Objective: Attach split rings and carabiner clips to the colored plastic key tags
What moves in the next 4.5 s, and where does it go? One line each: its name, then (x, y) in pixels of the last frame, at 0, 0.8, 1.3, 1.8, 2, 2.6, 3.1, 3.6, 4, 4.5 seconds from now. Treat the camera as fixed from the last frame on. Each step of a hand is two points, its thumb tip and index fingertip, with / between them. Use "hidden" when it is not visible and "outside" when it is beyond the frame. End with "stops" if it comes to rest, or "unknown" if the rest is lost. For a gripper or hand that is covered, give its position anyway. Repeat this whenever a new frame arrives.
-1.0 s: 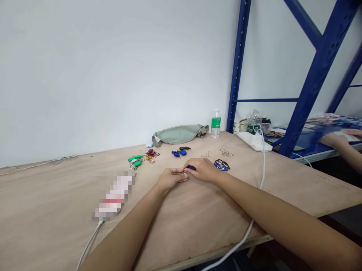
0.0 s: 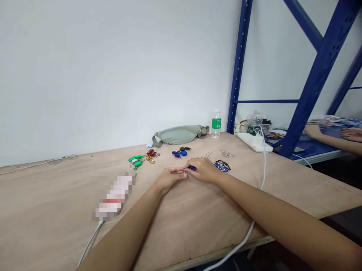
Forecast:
blue plastic key tag: (191, 168) (187, 172) (188, 172) (183, 163) (182, 157) (178, 154) stops
yellow plastic key tag: (148, 158) (148, 158) (148, 158) (148, 158) (148, 158) (148, 158) (160, 164) (176, 172) (182, 174) (185, 172)
gold carabiner clip: (152, 162) (152, 162) (152, 162) (152, 162) (152, 162) hidden hidden (173, 173) (178, 173) hidden
left hand: (188, 176)/(187, 169) (188, 175)/(183, 166) (189, 174)/(187, 166) (191, 172)/(189, 166) (190, 166)/(186, 160) (165, 159)/(166, 154) (165, 168)/(166, 166) (177, 176)/(175, 167) (182, 179)/(182, 167) (181, 175)/(180, 176)
right hand: (187, 171)/(186, 170) (188, 170)/(185, 167) (189, 169)/(185, 168) (215, 152)/(214, 150) (217, 152)/(220, 154) (211, 150)/(213, 147) (203, 155)/(200, 155) (190, 178)/(180, 177) (189, 177)/(182, 170) (188, 178)/(189, 177)

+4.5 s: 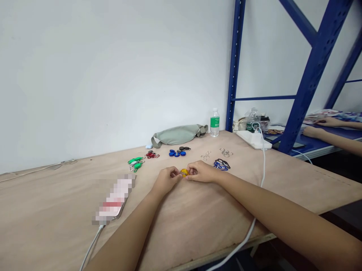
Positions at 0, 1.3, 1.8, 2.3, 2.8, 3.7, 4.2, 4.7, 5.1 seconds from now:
left hand: (181, 175)/(180, 177) (182, 172)/(181, 178) (183, 175)/(182, 182) (182, 177)/(181, 181) (183, 177)/(180, 182) (185, 169)/(186, 174) (184, 170)/(180, 166) (183, 168)/(185, 169) (184, 170)/(187, 170)
right hand: (188, 179)/(189, 177) (186, 179)/(189, 179) (186, 179)/(188, 179) (186, 178)/(188, 178) (186, 177)/(187, 178) (184, 175)/(182, 170) (185, 168)/(184, 168) (184, 172)/(182, 170) (184, 172)/(183, 171)

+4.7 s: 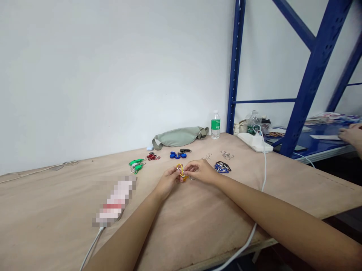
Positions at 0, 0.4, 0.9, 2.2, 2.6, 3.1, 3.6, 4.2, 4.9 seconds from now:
gold carabiner clip: (180, 169) (181, 169) (186, 173) (182, 173) (182, 172) (182, 173) (177, 171) (183, 169) (210, 170)
left hand: (184, 170)/(186, 171) (185, 172)/(188, 172) (189, 174)/(193, 176) (186, 179)/(185, 173) (186, 178)/(184, 172) (186, 179)/(183, 172) (181, 176)/(179, 169) (188, 177)/(185, 164) (182, 181)/(186, 173)
right hand: (184, 174)/(183, 172) (185, 174)/(184, 173) (189, 169)/(189, 168) (188, 173)/(184, 170) (188, 175)/(187, 175) (190, 178)/(189, 179) (209, 161)/(207, 160) (188, 169)/(185, 168) (210, 165)/(205, 167)

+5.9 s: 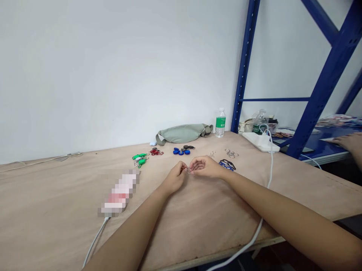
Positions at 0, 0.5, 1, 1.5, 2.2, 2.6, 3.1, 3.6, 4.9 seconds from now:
left hand: (187, 169)/(188, 171) (189, 168)/(188, 168) (190, 171)/(188, 170) (188, 170)/(187, 169) (189, 175)/(190, 177) (187, 173)/(188, 177) (190, 175)/(190, 178) (192, 175)/(193, 178) (192, 171)/(191, 176)
right hand: (192, 175)/(190, 169) (192, 173)/(192, 167) (192, 176)/(191, 173) (193, 175)/(192, 175) (193, 179)/(193, 178) (199, 179)/(191, 181) (199, 181)/(198, 184) (198, 180)/(197, 181) (192, 173)/(192, 170)

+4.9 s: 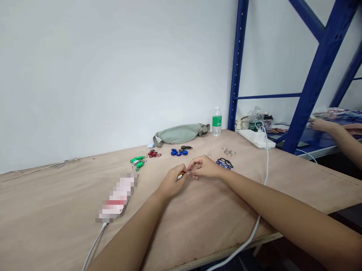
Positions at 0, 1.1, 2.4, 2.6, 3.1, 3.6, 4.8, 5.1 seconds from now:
yellow plastic key tag: (180, 176) hidden hidden (182, 153) stops
red key tag with carabiner: (152, 154) (152, 154) (152, 154) (152, 154) (152, 154) (152, 154) (169, 163) (174, 166)
silver split ring: (189, 172) (191, 166) (209, 149) (228, 150) hidden hidden hidden hidden
left hand: (189, 172)/(188, 177) (191, 173)/(192, 176) (190, 162)/(191, 162) (185, 157)/(186, 154) (185, 158)/(185, 151) (172, 154)/(169, 150) unknown

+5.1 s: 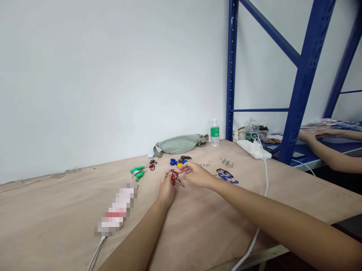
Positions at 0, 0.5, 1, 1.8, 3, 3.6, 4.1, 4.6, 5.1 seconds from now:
red key tag with carabiner: (175, 178) (181, 182) (181, 184) (183, 186) (181, 181) (178, 179) (183, 185) stops
left hand: (173, 171)/(174, 171) (182, 175)/(185, 178) (182, 174)/(182, 178) (183, 174)/(184, 179) (185, 175)/(184, 179) (184, 176)/(185, 177) (186, 177)/(187, 180) stops
right hand: (183, 176)/(180, 171) (185, 180)/(183, 174) (187, 181)/(184, 176) (187, 177)/(185, 173) (187, 182)/(191, 184) (188, 183)/(186, 182) (193, 185)/(188, 186) (194, 187)/(189, 188) (194, 187)/(191, 187)

